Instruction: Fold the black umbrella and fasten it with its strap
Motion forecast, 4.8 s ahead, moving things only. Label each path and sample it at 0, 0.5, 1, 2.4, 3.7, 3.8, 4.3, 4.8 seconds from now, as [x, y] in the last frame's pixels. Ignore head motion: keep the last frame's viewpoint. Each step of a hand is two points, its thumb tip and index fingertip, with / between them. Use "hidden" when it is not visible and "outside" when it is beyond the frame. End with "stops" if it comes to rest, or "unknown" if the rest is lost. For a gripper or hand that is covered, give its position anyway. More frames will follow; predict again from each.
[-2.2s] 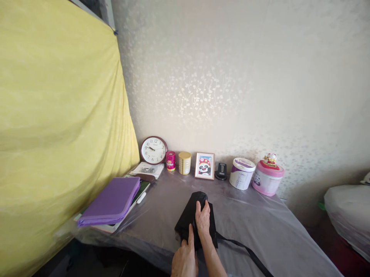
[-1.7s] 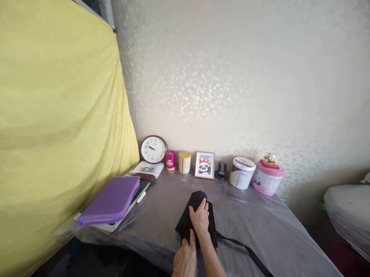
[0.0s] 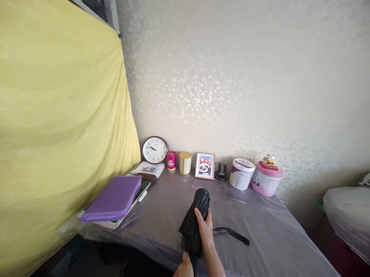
black folding umbrella: [197, 220] [198, 221] [197, 221] [204, 227] [203, 230] [203, 230] [204, 229] [206, 231]
right hand: [198, 209]/[205, 207] [205, 208]/[200, 206] [199, 208]/[203, 204] [206, 212]/[202, 212] [204, 216]/[205, 214] [203, 215]/[205, 215] [202, 215]/[205, 217] [212, 213]/[201, 222]

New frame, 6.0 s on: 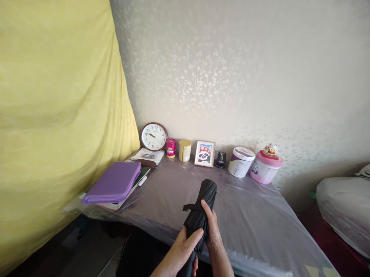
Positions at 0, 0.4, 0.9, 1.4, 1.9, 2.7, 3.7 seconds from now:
left hand: [202, 229]/[199, 226] [195, 237]/[190, 210] [190, 236]/[191, 213] [192, 238]/[191, 209] [191, 239]/[196, 214] [181, 246]/[189, 216] [179, 245]/[188, 216]

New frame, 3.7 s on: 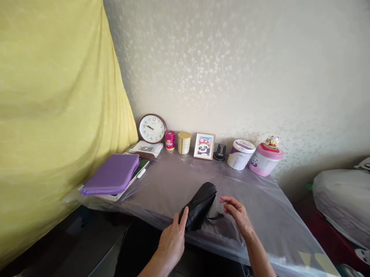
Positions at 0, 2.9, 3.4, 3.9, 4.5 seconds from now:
black folding umbrella: [198, 207] [201, 191] [206, 198] [212, 205] [213, 207]
right hand: [225, 204]/[221, 199] [213, 201]/[214, 206] [233, 218]/[235, 222] [240, 192]/[235, 189] [210, 184]/[206, 184]

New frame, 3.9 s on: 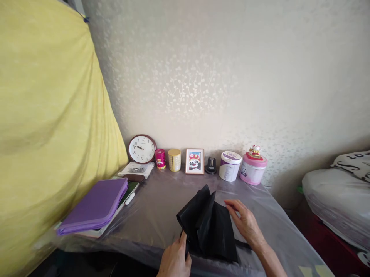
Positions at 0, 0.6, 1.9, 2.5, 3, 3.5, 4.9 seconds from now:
left hand: [185, 255]/[186, 227] [183, 261]/[185, 228] [182, 261]/[186, 228] [184, 259]/[183, 226] [186, 257]/[182, 228] [185, 260]/[182, 228] [191, 269]/[194, 228]
right hand: [228, 206]/[224, 203] [200, 201]/[196, 202] [188, 223]/[185, 220] [196, 194]/[198, 199] [231, 205]/[228, 208] unknown

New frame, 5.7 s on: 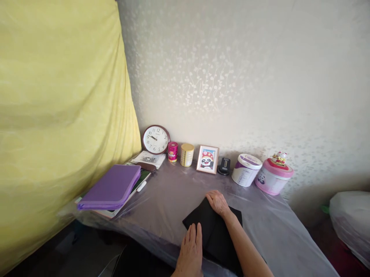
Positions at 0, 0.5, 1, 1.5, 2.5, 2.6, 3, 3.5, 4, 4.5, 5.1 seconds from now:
left hand: [194, 273]/[200, 226] [191, 268]/[199, 226] [191, 267]/[198, 226] [192, 266]/[197, 227] [193, 264]/[203, 227] [193, 264]/[202, 227] [193, 269]/[202, 225] [194, 267]/[200, 224] [192, 259]/[199, 223] [194, 259]/[197, 222] unknown
right hand: [207, 195]/[205, 199] [243, 211]/[240, 210] unknown

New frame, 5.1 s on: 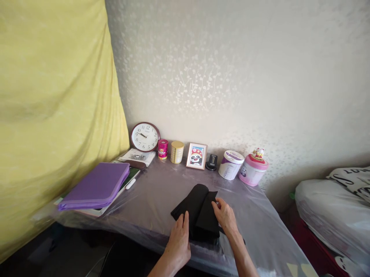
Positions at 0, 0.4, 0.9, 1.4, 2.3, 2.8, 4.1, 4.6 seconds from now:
right hand: [214, 202]/[212, 201] [208, 195]/[207, 193] [191, 190]/[193, 187] [189, 193]/[188, 191] [196, 188]/[193, 186] [219, 198]/[217, 196] [207, 193]/[205, 192] [191, 191]/[193, 188]

